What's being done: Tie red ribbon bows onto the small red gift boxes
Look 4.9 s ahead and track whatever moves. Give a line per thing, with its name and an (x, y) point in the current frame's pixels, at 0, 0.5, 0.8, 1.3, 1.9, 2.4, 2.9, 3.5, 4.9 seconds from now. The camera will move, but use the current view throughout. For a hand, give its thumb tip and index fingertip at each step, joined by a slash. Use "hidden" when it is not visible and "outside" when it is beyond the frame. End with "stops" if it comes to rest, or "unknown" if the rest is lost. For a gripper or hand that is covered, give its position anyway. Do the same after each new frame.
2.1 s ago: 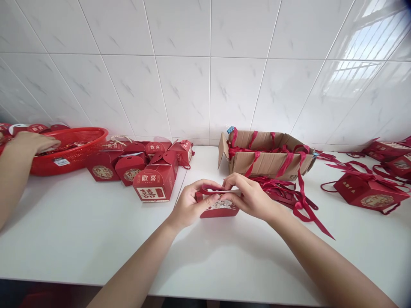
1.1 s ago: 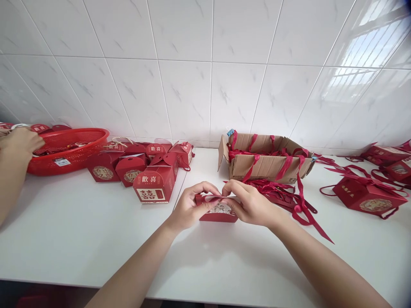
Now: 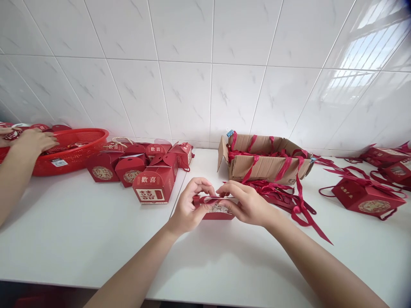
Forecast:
red gift box with illustrated cream panel: (218, 210) (219, 211) (218, 212) (228, 192) (345, 181) (324, 175) (325, 156) stops
red gift box with rounded flaps: (155, 184) (155, 184) (155, 184) (155, 184) (155, 184) (155, 184) (155, 184) (161, 182) (237, 204)
left hand: (215, 200)/(210, 189) (215, 197)/(208, 189) (215, 196)/(208, 186) (224, 205)/(213, 177) (224, 208)/(219, 182) (224, 208)/(219, 182) (222, 205)/(219, 181) (176, 176)/(149, 163) (233, 214)/(223, 183)
right hand: (222, 204)/(219, 198) (224, 200)/(227, 204) (223, 199)/(226, 203) (234, 205)/(238, 179) (332, 184)/(362, 186) (313, 186)/(335, 186) (307, 190)/(305, 187) (309, 194)/(305, 190) (269, 186)/(270, 182)

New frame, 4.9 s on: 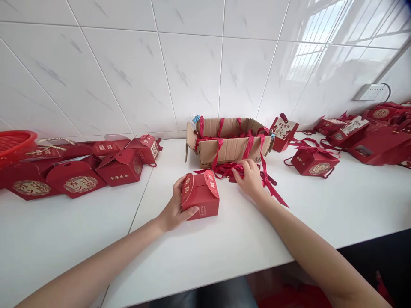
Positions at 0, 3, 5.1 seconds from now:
red gift box with rounded flaps: (201, 195) (201, 187) (201, 188)
short dark red strap: hidden (204, 234) (235, 75)
right hand: (235, 170)/(236, 166) (195, 256)/(214, 235) (239, 80)/(235, 69)

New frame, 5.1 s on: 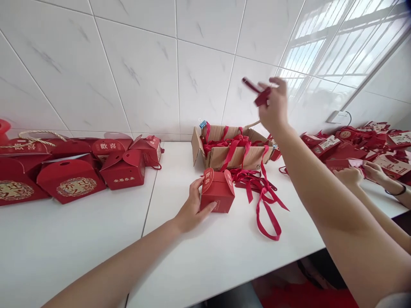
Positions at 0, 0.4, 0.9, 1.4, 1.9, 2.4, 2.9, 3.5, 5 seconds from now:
red gift box with rounded flaps: (217, 192) (217, 191) (214, 188) (215, 187) (209, 186) (199, 180) (199, 181) (199, 181) (206, 187)
red satin ribbon: (265, 224) (264, 224) (249, 202) (238, 195) (269, 174) (233, 204) (233, 204) (234, 205) (231, 207)
left hand: (213, 203)/(206, 179) (211, 201)/(206, 177) (205, 196)/(198, 175) (216, 208)/(208, 178) (212, 204)/(203, 182) (206, 197)/(194, 178) (206, 197)/(194, 178) (206, 197)/(194, 178) (212, 204)/(203, 182)
right hand: (261, 96)/(257, 86) (252, 183)/(254, 185) (262, 225)/(252, 229) (243, 200)/(234, 192) (282, 125)/(283, 140) (221, 167)/(237, 168) (219, 170)/(235, 169) (220, 174)/(237, 169) (214, 179)/(211, 181)

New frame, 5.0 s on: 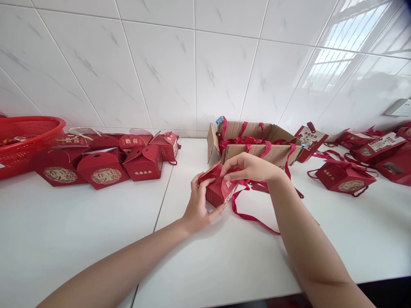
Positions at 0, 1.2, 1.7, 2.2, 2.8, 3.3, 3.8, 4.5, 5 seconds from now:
red gift box with rounded flaps: (218, 186) (221, 187) (221, 188) (221, 189) (221, 190) (221, 191) (222, 192) (221, 190) (240, 197)
red satin ribbon: (243, 215) (244, 212) (244, 212) (244, 213) (243, 213) (244, 214) (244, 215) (248, 165) (299, 169)
left hand: (224, 204)/(215, 180) (227, 208)/(211, 172) (227, 208)/(212, 173) (226, 209)/(212, 173) (226, 209)/(212, 173) (227, 211)/(213, 175) (226, 212)/(214, 176) (226, 208)/(212, 186) (245, 187)/(239, 163)
right hand: (227, 179)/(223, 180) (218, 165)/(222, 160) (222, 168)/(221, 160) (217, 167)/(214, 158) (217, 165)/(215, 158) (215, 168)/(210, 162) (215, 168)/(214, 172) (337, 145)/(325, 145) (389, 130)/(381, 134)

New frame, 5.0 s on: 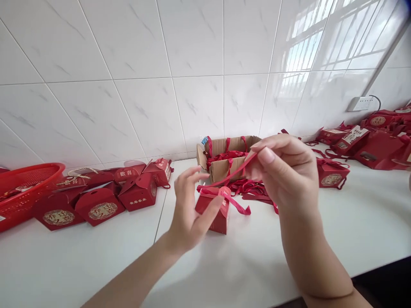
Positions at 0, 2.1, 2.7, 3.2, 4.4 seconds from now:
red satin ribbon: (223, 184) (180, 185) (186, 178) (185, 169) (189, 171)
right hand: (262, 153)/(258, 156) (239, 167)/(234, 170) (234, 142)/(234, 148) (227, 135)/(227, 143) (235, 132)/(233, 153)

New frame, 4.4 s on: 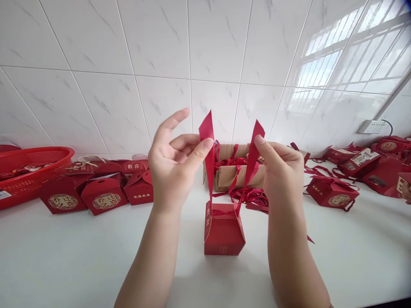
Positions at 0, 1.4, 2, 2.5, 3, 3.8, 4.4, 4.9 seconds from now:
red satin ribbon: (210, 171) (208, 171) (210, 172) (237, 167) (237, 167) (225, 172) (224, 168) (222, 204)
left hand: (214, 142)/(199, 124) (210, 140)/(206, 137) (214, 141)/(211, 136) (242, 157)/(230, 140) (239, 169)/(238, 169) unknown
right hand: (261, 139)/(253, 159) (269, 138)/(261, 155) (268, 139)/(251, 146) (249, 152)/(233, 172) (245, 145)/(231, 156) (248, 161)/(233, 171) (250, 168)/(239, 183) (286, 206)/(280, 217)

